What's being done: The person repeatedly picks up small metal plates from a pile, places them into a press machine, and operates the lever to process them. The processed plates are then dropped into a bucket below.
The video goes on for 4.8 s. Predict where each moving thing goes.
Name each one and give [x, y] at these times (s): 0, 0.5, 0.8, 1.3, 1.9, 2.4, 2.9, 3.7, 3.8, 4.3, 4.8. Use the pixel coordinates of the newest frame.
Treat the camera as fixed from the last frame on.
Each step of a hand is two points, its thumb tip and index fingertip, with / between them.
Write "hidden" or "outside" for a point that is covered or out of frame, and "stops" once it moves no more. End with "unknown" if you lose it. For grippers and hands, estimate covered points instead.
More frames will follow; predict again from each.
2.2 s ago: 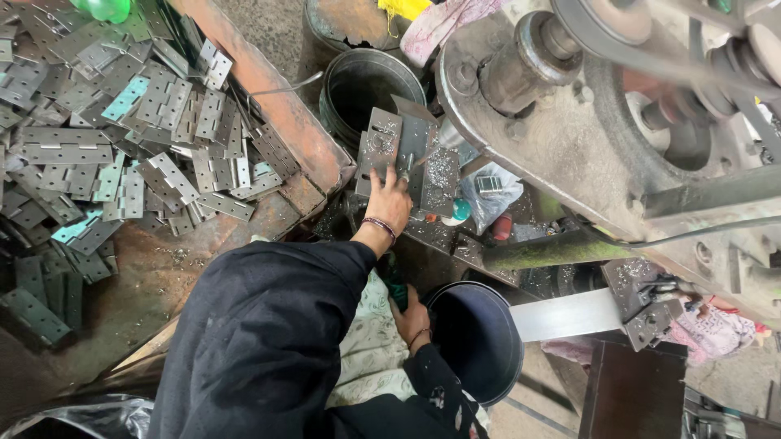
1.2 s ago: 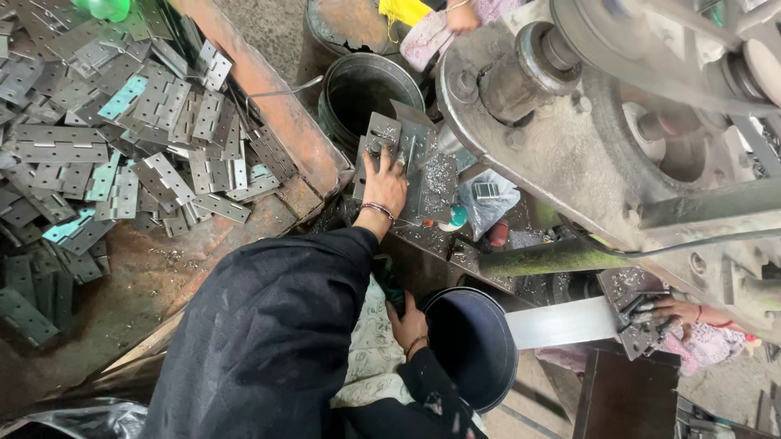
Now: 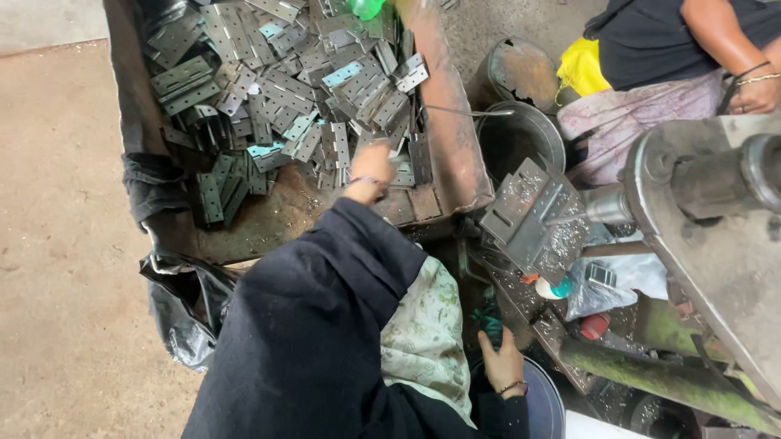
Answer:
lever with green cloth-wrapped handle: [491, 327] [491, 327] [496, 329] [497, 331] [497, 323] [472, 325] [471, 324] [487, 326] [491, 324] [475, 322] [498, 323]
steel hinge plate: [545, 210] [545, 210] [545, 210] [545, 210] [545, 210] [553, 199] [554, 188] hidden hidden hidden hidden
steel hinge plate: hidden hidden [322, 110] [533, 195] [529, 230] [529, 226] [533, 214] [546, 204] [545, 205] [553, 198] [520, 247]
left hand: [402, 161]/[391, 152] [343, 137]/[344, 120] [329, 128]/[330, 111] [492, 212]/[535, 192] [505, 254]/[508, 240] [515, 251]/[518, 234] [523, 245]/[521, 232] [534, 227]/[536, 210] [528, 244]/[526, 225] [528, 231]/[531, 218] [502, 267]/[503, 256]
right hand: [481, 333]/[501, 325] [483, 337]/[504, 332] [484, 336]/[504, 328] [478, 332]/[496, 324] [475, 324]/[495, 319] [454, 327]/[477, 320] [456, 324]/[477, 319] [471, 329]/[489, 323] [474, 328]/[493, 322] [460, 327]/[480, 321] [480, 324]/[498, 320]

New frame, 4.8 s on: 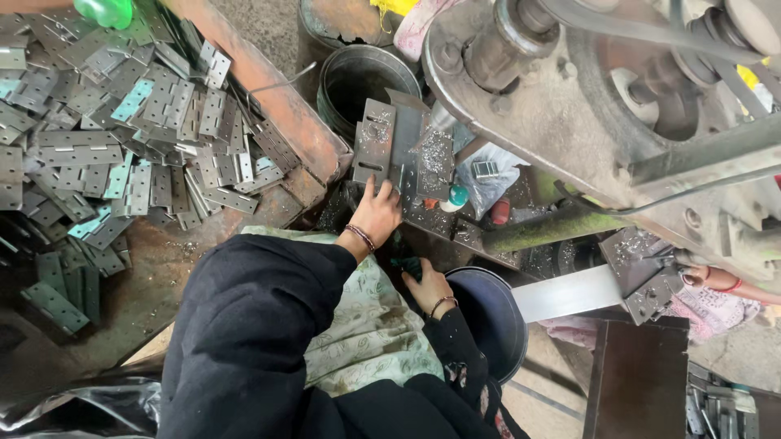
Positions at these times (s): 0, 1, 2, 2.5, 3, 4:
steel hinge plate: [398, 191] [423, 195] [400, 165] [404, 156] [404, 148] [406, 138]
left hand: [392, 217]/[389, 207] [427, 194]/[428, 186] [398, 194]/[394, 188] [401, 187]/[395, 181] [401, 176]/[394, 169] [399, 188]/[392, 175]
right hand: [404, 275]/[420, 262] [452, 218]/[462, 204] [400, 287]/[419, 264] [402, 291]/[417, 272] [399, 291]/[414, 272] [392, 288]/[409, 271]

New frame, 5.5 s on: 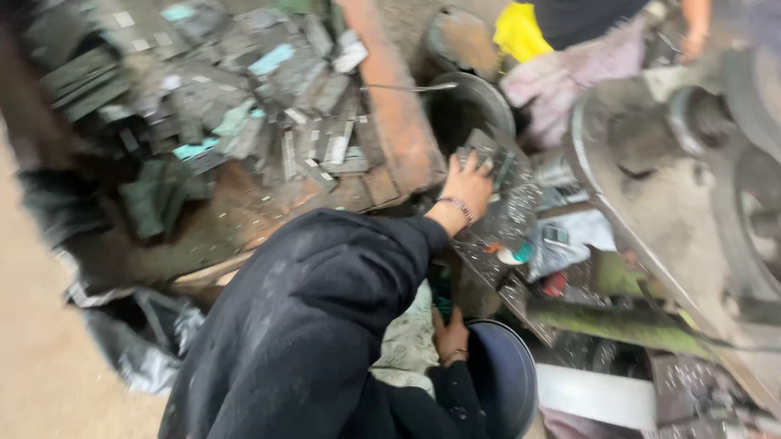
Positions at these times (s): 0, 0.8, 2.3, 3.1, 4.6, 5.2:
steel hinge plate: [498, 165] [498, 167] [498, 167] [500, 146] hidden hidden
steel hinge plate: hidden [218, 150] [481, 198] [484, 178] [497, 170] [469, 223]
left hand: [487, 193]/[485, 178] [222, 142]/[189, 145] [467, 221]/[467, 209] [473, 212]/[468, 204] [475, 206]/[476, 190] [461, 242]/[464, 226]
right hand: [435, 309]/[454, 300] [449, 312]/[471, 303] [438, 307]/[457, 297] [422, 306]/[441, 296] [433, 304]/[447, 301] [439, 303]/[457, 297]

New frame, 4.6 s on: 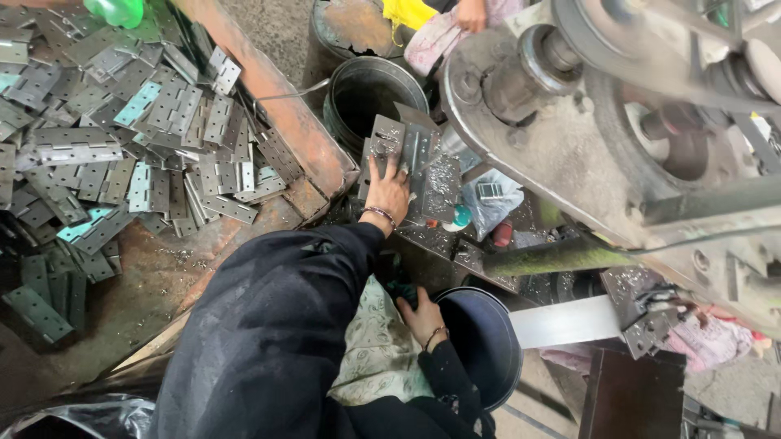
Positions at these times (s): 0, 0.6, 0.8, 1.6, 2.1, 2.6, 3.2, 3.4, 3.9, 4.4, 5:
steel hinge plate: [414, 151] [402, 213] [416, 213] [406, 188] [410, 181] [410, 181] [411, 174] [410, 169] [410, 166] [412, 165] [411, 148]
left hand: [405, 193]/[402, 177] [400, 234]/[399, 218] [415, 234]/[416, 223] [402, 211]/[402, 197] [401, 208]/[400, 200] [405, 206]/[400, 196] [405, 207]/[403, 189] [405, 202]/[401, 188] [403, 202]/[398, 196] [407, 211]/[402, 197] [411, 201]/[402, 181]
right hand: [399, 299]/[413, 290] [403, 297]/[420, 285] [408, 291]/[423, 278] [404, 235]/[414, 212] [401, 307]/[419, 278] [396, 306]/[417, 284] [394, 303]/[412, 284] [401, 303]/[415, 289] [401, 299]/[417, 285] [395, 300]/[411, 285] [396, 296]/[411, 280]

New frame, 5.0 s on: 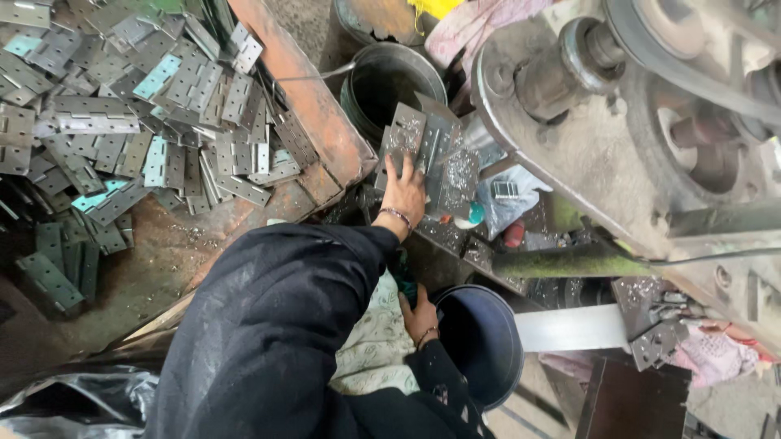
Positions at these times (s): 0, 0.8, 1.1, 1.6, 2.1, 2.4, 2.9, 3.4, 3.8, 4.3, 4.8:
lever with green cloth-wrapped handle: [408, 288] [423, 286] [432, 284] [425, 293] [414, 289] [410, 290] [409, 291] [405, 296] [400, 294] stops
steel hinge plate: [431, 149] [423, 150] [433, 160] [433, 160] [433, 160] [433, 160] [433, 160] [433, 169] hidden hidden hidden
steel hinge plate: hidden hidden hidden [135, 185] [281, 123] [440, 204] [398, 200] [409, 196] [416, 177] [416, 175] [415, 171]
left hand: [426, 201]/[418, 181] [414, 175]/[411, 163] [241, 153]/[219, 135] [151, 183]/[106, 180] [272, 168]/[286, 128] [425, 238]/[451, 231] [389, 219]/[393, 198] [399, 208]/[404, 191] [408, 210]/[404, 196] [407, 203]/[403, 189] [410, 193]/[405, 179]
right hand: [401, 295]/[417, 281] [416, 295]/[432, 282] [426, 296]/[440, 287] [420, 303]/[434, 292] [408, 294]/[423, 281] [404, 301]/[422, 285] [401, 305]/[417, 292] [398, 304]/[416, 295] [393, 303]/[411, 289] stops

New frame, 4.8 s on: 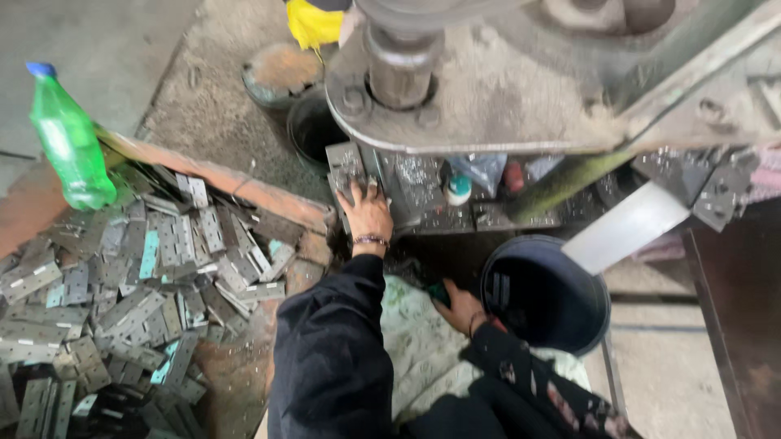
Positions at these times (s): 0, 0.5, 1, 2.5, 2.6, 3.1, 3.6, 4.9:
steel hinge plate: [379, 180] [384, 179] [393, 207] [396, 192] [397, 195] [393, 188] [395, 186] [388, 164]
left hand: [386, 203]/[377, 192] [382, 201]/[379, 184] [400, 236]/[393, 230] [408, 222]/[393, 218] [399, 219]/[390, 218] [392, 213]/[387, 206] [395, 210]/[389, 201] [393, 204]/[388, 191]
right hand: [433, 305]/[443, 279] [435, 304]/[447, 279] [437, 295]/[452, 272] [434, 263]/[432, 248] [443, 277]/[442, 256] [437, 299]/[450, 273] stops

